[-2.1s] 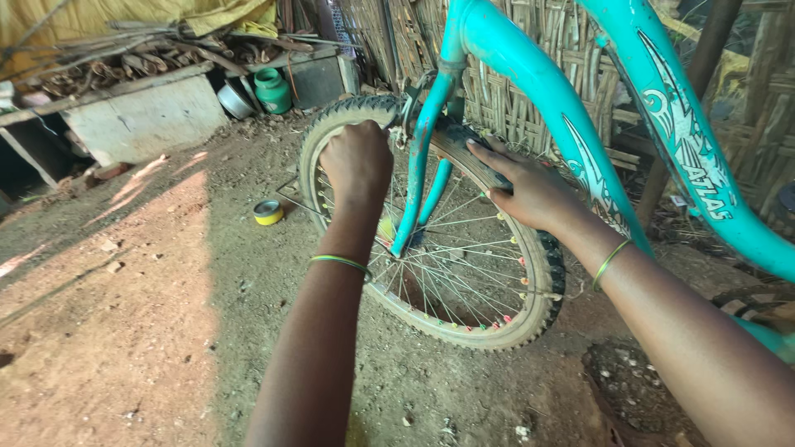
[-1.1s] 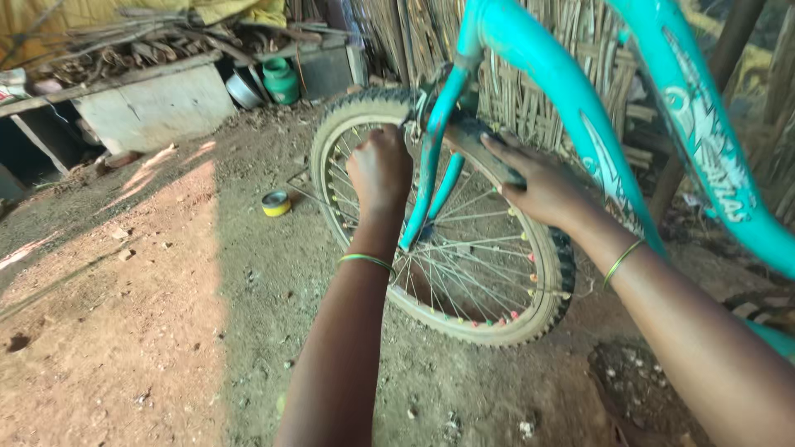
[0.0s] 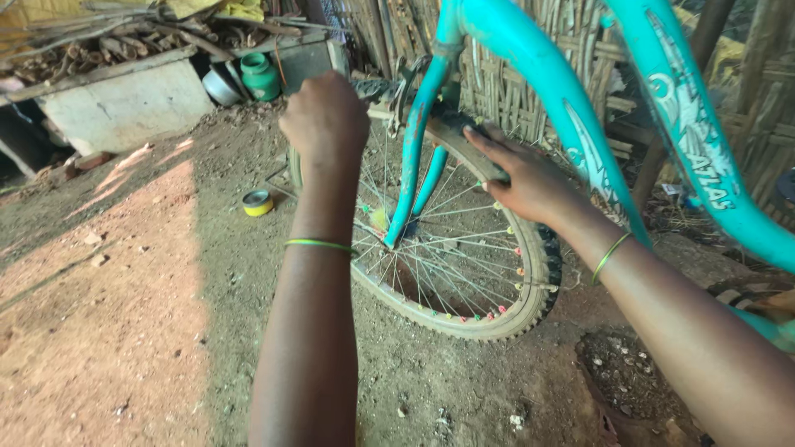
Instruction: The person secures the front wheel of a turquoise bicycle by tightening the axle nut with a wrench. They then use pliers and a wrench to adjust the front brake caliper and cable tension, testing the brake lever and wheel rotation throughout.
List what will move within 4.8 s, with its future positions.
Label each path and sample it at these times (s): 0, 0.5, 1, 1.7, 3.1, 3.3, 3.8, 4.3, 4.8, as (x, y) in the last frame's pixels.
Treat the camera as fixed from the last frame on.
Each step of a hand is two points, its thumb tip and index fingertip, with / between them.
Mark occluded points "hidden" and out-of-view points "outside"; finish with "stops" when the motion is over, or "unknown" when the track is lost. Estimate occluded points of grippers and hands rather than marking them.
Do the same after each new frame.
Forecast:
left hand: (354, 100)/(339, 106) (335, 103)/(337, 106) (345, 102)/(349, 109) (360, 122)/(359, 130) (363, 117)/(339, 124) (366, 119)/(343, 122) (368, 123)/(359, 133) (364, 124)/(361, 136) (348, 116)/(350, 124)

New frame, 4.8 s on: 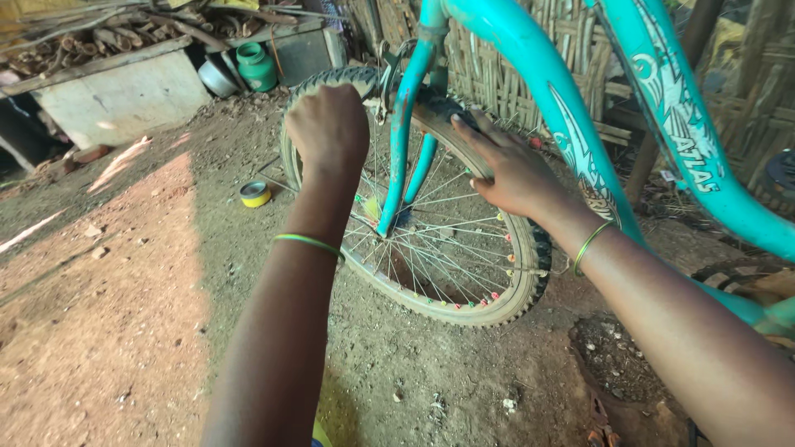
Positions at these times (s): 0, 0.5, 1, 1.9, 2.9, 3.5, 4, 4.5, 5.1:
small steel wrench: (369, 96) hidden hidden (357, 92) (359, 96) (366, 103) (371, 108) (322, 120) (343, 124)
left hand: (342, 104)/(344, 112) (352, 103)/(351, 109) (357, 112)/(356, 118) (353, 96)/(333, 96) (361, 94)/(330, 97) (366, 115)/(365, 118) (366, 111)/(355, 127) (315, 131)/(318, 143) (334, 127)/(332, 130)

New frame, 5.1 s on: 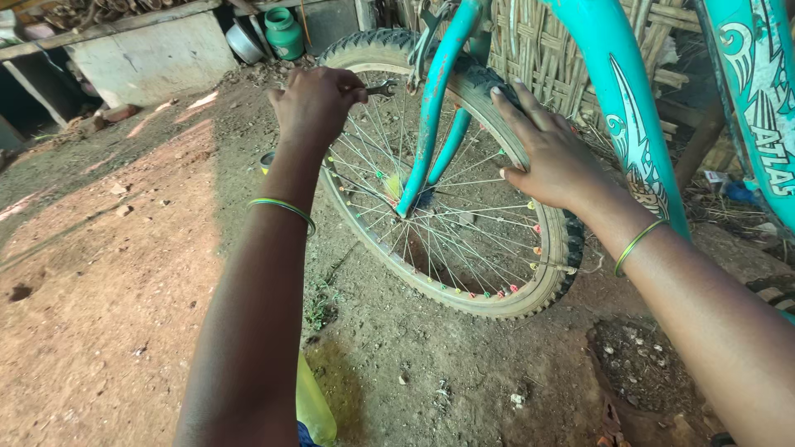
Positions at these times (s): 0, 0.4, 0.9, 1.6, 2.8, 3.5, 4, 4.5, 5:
small steel wrench: (374, 89) (387, 81) (383, 80) (391, 83) (380, 99) (391, 77) (386, 82) stops
left hand: (364, 92)/(361, 95) (369, 86)/(371, 85) (372, 80)/(371, 78) (380, 84)/(360, 85) (376, 103)/(363, 101) (372, 79)/(375, 81) (370, 82)/(370, 79) (373, 83)/(373, 80) (373, 89)/(371, 86)

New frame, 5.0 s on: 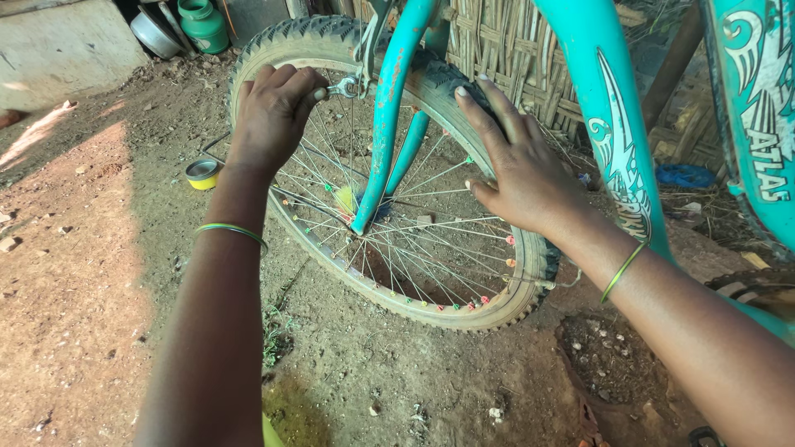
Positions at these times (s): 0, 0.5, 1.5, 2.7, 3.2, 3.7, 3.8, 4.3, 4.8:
turquoise bicycle: (586, 25) (586, 25) (586, 25) (586, 25) outside hidden hidden outside outside
small steel wrench: (339, 88) (319, 63) (613, 54) hidden hidden hidden hidden hidden hidden
left hand: (321, 94)/(319, 91) (309, 81)/(318, 93) outside outside outside unknown
right hand: (471, 183)/(463, 95) (472, 190)/(468, 90) (622, 83)/(585, 90) unknown

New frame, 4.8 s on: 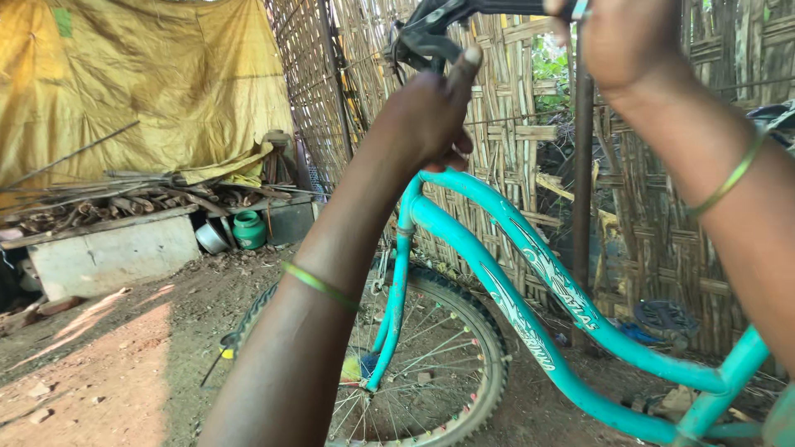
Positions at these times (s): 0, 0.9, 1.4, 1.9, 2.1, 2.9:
turquoise bicycle: (466, 246) (475, 252) (464, 248) (450, 246) stops
small steel wrench: hidden (735, 39) (641, 2) (461, 26) hidden hidden
left hand: (467, 58)/(449, 110) (461, 229)/(438, 178) (469, 242)/(436, 185) (418, 255)/(401, 211) (397, 259)/(381, 221) (390, 276)/(374, 242)

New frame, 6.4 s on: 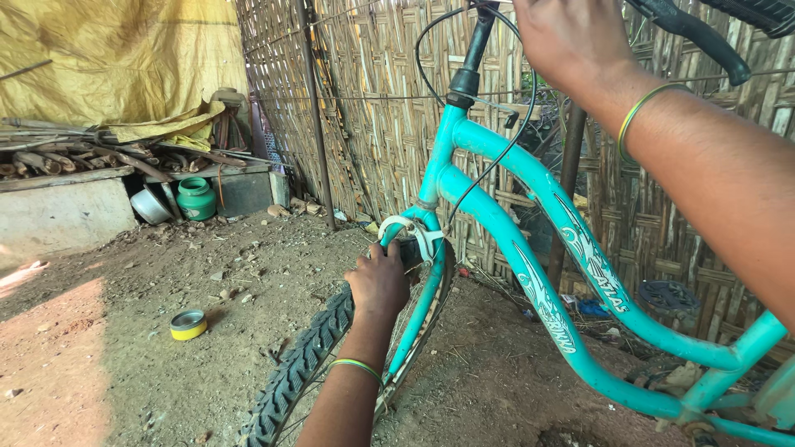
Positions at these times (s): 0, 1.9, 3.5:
turquoise bicycle: (494, 221) (500, 222) (505, 239)
left hand: (414, 281)/(389, 246) (398, 274)/(391, 242) (395, 276)/(387, 242)

